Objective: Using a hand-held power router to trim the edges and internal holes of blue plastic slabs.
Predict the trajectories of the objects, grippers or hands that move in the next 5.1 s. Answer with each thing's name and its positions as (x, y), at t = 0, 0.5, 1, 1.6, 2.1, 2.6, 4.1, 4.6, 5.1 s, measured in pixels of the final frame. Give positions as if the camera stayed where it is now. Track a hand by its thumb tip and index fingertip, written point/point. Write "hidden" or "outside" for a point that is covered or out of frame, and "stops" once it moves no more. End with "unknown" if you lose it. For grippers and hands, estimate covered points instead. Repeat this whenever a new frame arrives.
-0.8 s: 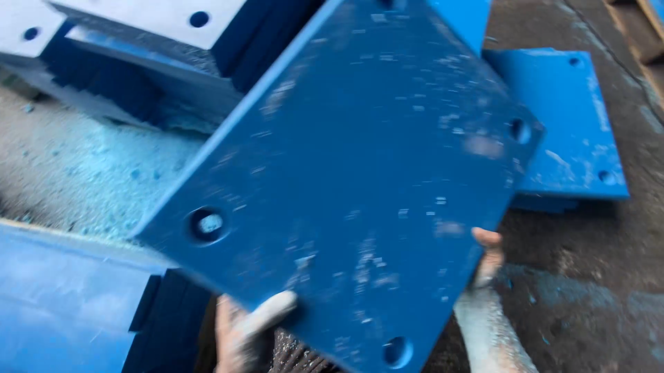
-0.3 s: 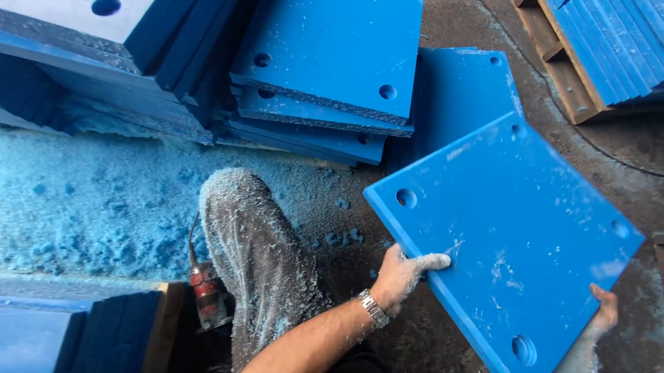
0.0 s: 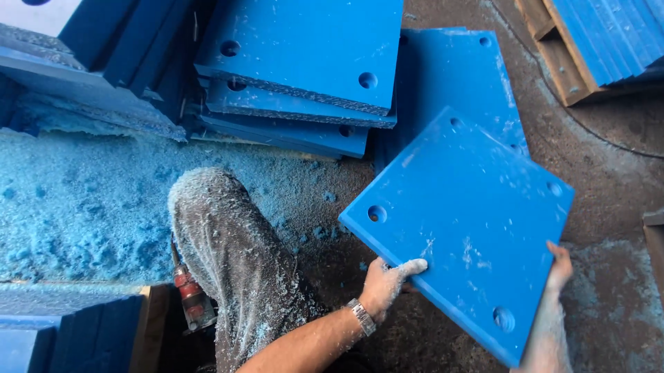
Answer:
blue square plastic slab with four holes: (464, 233) (444, 175) (456, 121) (431, 94) (410, 125) (410, 125) hidden hidden hidden
blue square plastic slab with four holes: (306, 34) (306, 34) (306, 34) (306, 34) (286, 48) (315, 124) outside outside outside
left hand: (423, 264)/(416, 258) (416, 244)/(406, 239) (375, 229)/(372, 231) (358, 237)/(348, 237) (343, 219)/(332, 219) (254, 143)/(220, 139) outside outside outside
right hand: (553, 247)/(542, 244) (439, 260)/(427, 249) (475, 182)/(464, 189) (431, 139)/(444, 158) (354, 102)/(363, 95) (393, 193)/(405, 176) unknown

